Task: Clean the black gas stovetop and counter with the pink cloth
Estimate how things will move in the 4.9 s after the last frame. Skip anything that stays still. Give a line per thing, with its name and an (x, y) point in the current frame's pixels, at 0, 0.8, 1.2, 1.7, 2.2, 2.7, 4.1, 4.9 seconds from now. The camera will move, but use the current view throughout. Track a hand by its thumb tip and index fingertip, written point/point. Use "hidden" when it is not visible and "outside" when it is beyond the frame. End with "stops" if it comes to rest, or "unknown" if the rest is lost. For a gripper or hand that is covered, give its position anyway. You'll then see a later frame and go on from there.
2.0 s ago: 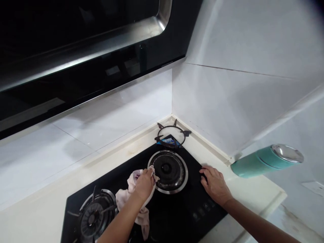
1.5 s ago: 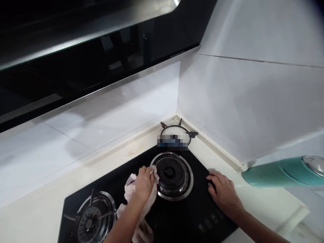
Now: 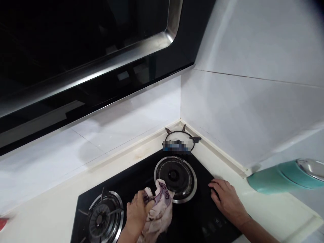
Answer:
pink cloth: (158, 211) (154, 186) (149, 178) (148, 214) (153, 184) (150, 200) (179, 215) (193, 210)
left hand: (148, 201)/(145, 195) (161, 168)/(162, 160) (159, 163)/(159, 154) (163, 197)/(166, 190) (160, 156)/(164, 153) (158, 177)/(159, 168) (204, 202)/(200, 193) outside
right hand: (213, 191)/(209, 187) (212, 190)/(209, 186) (213, 191)/(210, 187) (213, 191)/(210, 187) (212, 190)/(208, 186) (212, 189)/(209, 186) (218, 193)/(211, 188) (195, 190)/(192, 193)

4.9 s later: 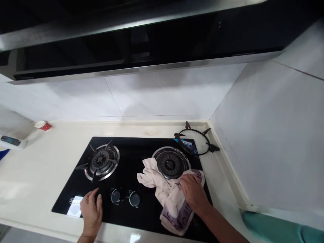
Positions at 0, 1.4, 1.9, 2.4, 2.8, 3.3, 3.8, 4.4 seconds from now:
pink cloth: (171, 194) hidden (183, 188) (184, 198) (185, 188) (191, 192) (189, 188) (189, 189)

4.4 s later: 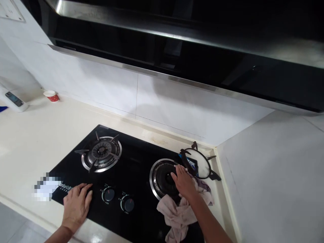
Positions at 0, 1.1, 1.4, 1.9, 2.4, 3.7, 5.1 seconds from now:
pink cloth: (182, 209) (185, 221) (185, 225) (168, 212) (165, 222) (162, 213) (175, 234)
right hand: (172, 173)/(175, 165) (186, 184)/(184, 179) (180, 200)/(179, 199) (151, 184)/(149, 181) (161, 203)/(157, 201) (156, 186)/(155, 189) (185, 208)/(183, 210)

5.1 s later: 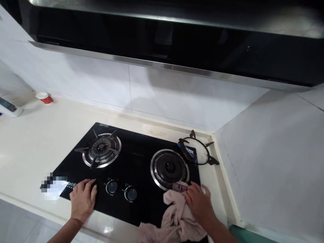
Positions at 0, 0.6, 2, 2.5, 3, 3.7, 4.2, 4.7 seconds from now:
pink cloth: (177, 217) (185, 210) (182, 198) (183, 193) (183, 190) (188, 190) (182, 181) (181, 195)
right hand: (186, 193)/(183, 195) (196, 180)/(196, 177) (174, 159)/(173, 161) (157, 156)/(158, 159) (163, 153)/(160, 154) (171, 158)/(172, 155) (152, 163)/(149, 163) unknown

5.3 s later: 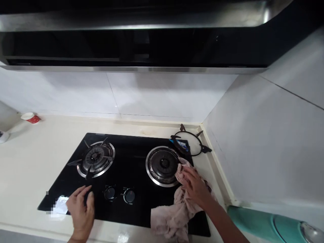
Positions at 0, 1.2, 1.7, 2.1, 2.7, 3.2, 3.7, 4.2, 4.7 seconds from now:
pink cloth: (180, 206) (147, 177) (167, 192) (165, 169) (170, 170) (159, 185) (144, 172) (162, 147) (150, 157)
left hand: (96, 193)/(95, 188) (135, 157)/(138, 152) (157, 186)/(160, 180) (151, 169)/(150, 167) (157, 179)/(161, 172) (145, 178)/(151, 173) (142, 160)/(146, 159) (164, 152)/(167, 145) (154, 159)/(156, 152)
right hand: (182, 181)/(179, 173) (141, 185)/(145, 171) (174, 197)/(173, 187) (181, 162)/(181, 155) (169, 165)/(170, 160) (163, 177)/(167, 170) (143, 166)/(143, 158) (185, 180)/(184, 175) (185, 180)/(184, 175)

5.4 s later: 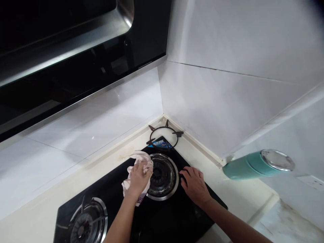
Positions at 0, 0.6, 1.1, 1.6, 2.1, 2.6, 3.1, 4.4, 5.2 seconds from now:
pink cloth: (139, 175) (140, 176) (137, 181) (137, 180) (137, 192) (136, 195) (138, 199) (136, 203) (135, 206)
left hand: (147, 171)/(146, 165) (149, 166)/(149, 163) (139, 168)/(137, 161) (147, 178)/(151, 171) (149, 190)/(151, 184) (144, 182)/(146, 176) (147, 183)/(153, 176) (140, 184)/(145, 177) (144, 188)/(147, 178)

